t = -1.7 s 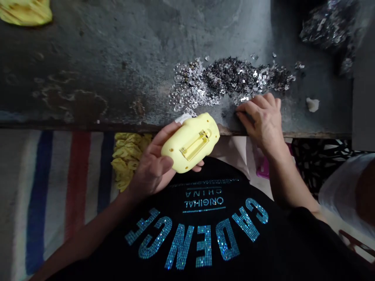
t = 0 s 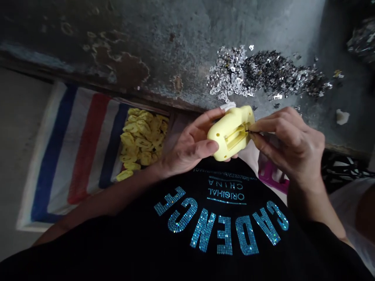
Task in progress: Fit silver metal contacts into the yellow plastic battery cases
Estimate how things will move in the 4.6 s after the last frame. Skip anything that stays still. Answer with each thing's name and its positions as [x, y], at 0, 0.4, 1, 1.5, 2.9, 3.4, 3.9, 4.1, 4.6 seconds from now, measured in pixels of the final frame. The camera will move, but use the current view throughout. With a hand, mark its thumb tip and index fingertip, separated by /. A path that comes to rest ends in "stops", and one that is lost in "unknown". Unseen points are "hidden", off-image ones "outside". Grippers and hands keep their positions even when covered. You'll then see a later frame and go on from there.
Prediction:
yellow plastic battery case: [231, 133] [229, 136] [228, 135] [233, 138] [127, 132] hidden hidden hidden hidden
yellow plastic battery case: hidden hidden hidden hidden hidden outside [198, 55] [217, 101] [236, 131]
left hand: [224, 145]/[229, 112] [219, 141]/[228, 114] [217, 139]/[225, 112] [222, 149]/[228, 114] [134, 148]/[121, 133] [118, 118]/[123, 116] [205, 63]/[200, 48] [202, 90]/[220, 96] [222, 118]/[237, 128]
right hand: [250, 136]/[245, 135] [248, 137]/[241, 135] [255, 138]/[245, 135] [258, 135]/[252, 129] [183, 1]/outside outside [189, 107]/[193, 77] [258, 137]/[255, 123] [282, 114]/[280, 112]

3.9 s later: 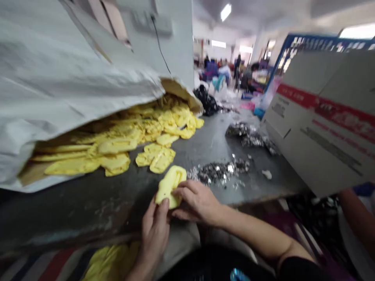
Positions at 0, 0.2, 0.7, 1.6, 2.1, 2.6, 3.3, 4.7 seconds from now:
yellow plastic battery case: [171, 187] [185, 204] [202, 219] [208, 222] [208, 224] [208, 223] [207, 223] [229, 240]
small silver metal contact: hidden hidden [235, 185] [223, 205] [222, 207] [223, 207] [222, 207] hidden
left hand: [173, 192]/[171, 182] [174, 204]/[186, 200] [188, 215]/[203, 216] [202, 218]/[207, 213] [202, 222]/[208, 214] [200, 219]/[207, 213] [201, 218]/[207, 214] outside/[223, 247]
right hand: [168, 218]/[169, 197] [221, 215]/[215, 205] [238, 186]/[237, 185] [228, 210]/[223, 212] [227, 212]/[221, 214] [230, 213]/[221, 209] [231, 210]/[221, 208] [235, 231]/[237, 206]

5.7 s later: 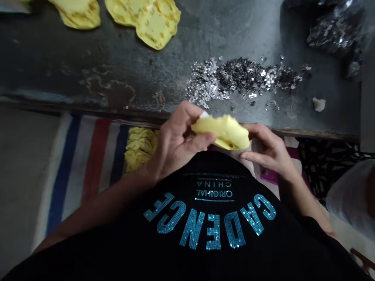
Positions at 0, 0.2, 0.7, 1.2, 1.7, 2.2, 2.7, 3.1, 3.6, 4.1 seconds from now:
yellow plastic battery case: [221, 132] [222, 138] [199, 128] [193, 125] [200, 126] [213, 131] [216, 134] [217, 132] [216, 132] [219, 129]
small silver metal contact: hidden hidden hidden hidden [241, 115] [230, 128] [233, 135] [233, 133] [231, 132] [227, 130]
left hand: [217, 142]/[208, 126] [233, 121]/[218, 120] [179, 135]/[187, 118] [173, 132]/[177, 117] [183, 130]/[185, 116] [207, 139]/[200, 120] [210, 138]/[204, 122] [216, 139]/[206, 122] [216, 138]/[203, 123] [218, 141]/[206, 123]
right hand: [239, 157]/[237, 130] [233, 147]/[229, 121] [240, 132]/[240, 125] [236, 111]/[236, 113] [242, 114]/[244, 113] [230, 132]/[227, 132] [238, 138]/[233, 138] [239, 136]/[232, 136] [237, 138]/[226, 137] [236, 135]/[241, 110]

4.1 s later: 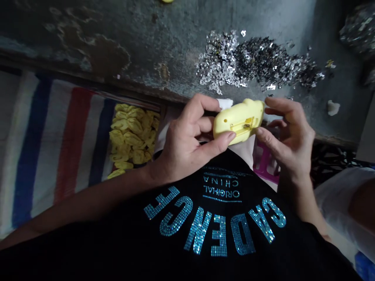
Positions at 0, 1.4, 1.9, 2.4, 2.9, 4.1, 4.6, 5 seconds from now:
yellow plastic battery case: [238, 122] [202, 125] [191, 126] [207, 126] [223, 131] [227, 131] stops
small silver metal contact: [248, 124] [214, 123] [204, 122] hidden hidden hidden hidden hidden
small silver metal contact: hidden hidden [219, 93] [229, 115] [243, 125] [240, 128] [240, 128] [246, 128]
left hand: [236, 136]/[223, 113] [189, 132]/[204, 106] [175, 130]/[189, 106] [204, 144]/[205, 102] [220, 159]/[226, 110] [227, 160]/[235, 110] [231, 158]/[237, 111] [227, 153]/[231, 109]
right hand: [251, 131]/[263, 103] [233, 115]/[232, 99] [219, 95]/[221, 97] [234, 114]/[234, 119] [244, 125]/[245, 129] [240, 124]/[244, 132] [241, 125]/[243, 131] [248, 131]/[248, 132]

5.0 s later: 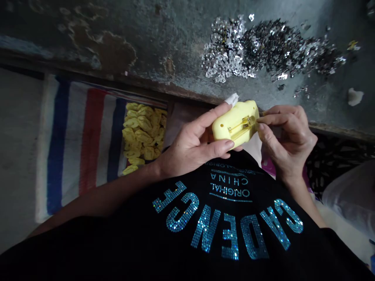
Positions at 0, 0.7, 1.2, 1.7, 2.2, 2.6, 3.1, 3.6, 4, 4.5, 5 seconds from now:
yellow plastic battery case: [236, 125] [242, 126] [242, 125] [243, 125] [245, 127] [244, 126] [244, 125] [251, 129] [271, 149] [264, 136] [104, 134]
left hand: [236, 148]/[239, 101] [238, 156]/[244, 106] [240, 156]/[246, 107] [240, 154]/[250, 107] [240, 154]/[249, 108] [241, 149]/[244, 102] [242, 150]/[248, 99] [245, 157]/[258, 110] [264, 181]/[296, 138] [247, 182]/[262, 144] [123, 145]/[119, 139]
right hand: [258, 124]/[258, 126] [256, 125]/[260, 131] [257, 123]/[260, 130] [256, 126]/[254, 125] [259, 127]/[265, 133] [284, 107]/[282, 102] [264, 131]/[257, 125] [262, 128]/[272, 102] [269, 138]/[287, 109] [266, 129]/[300, 93] outside

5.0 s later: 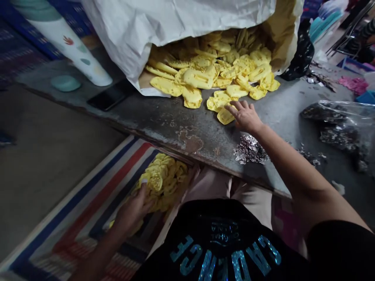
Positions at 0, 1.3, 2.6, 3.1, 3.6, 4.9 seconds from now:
yellow plastic battery case: [227, 114] [270, 187] [240, 203] [243, 186] [258, 183] [263, 189]
small silver metal contact: hidden hidden hidden hidden [272, 179] [273, 186]
left hand: [161, 193]/[157, 187] [250, 189]/[254, 179] [247, 199]/[241, 199] [236, 186]/[238, 178] [243, 182]/[243, 175] [255, 206]/[245, 195]
right hand: [237, 121]/[225, 108] [289, 173]/[288, 175] unknown

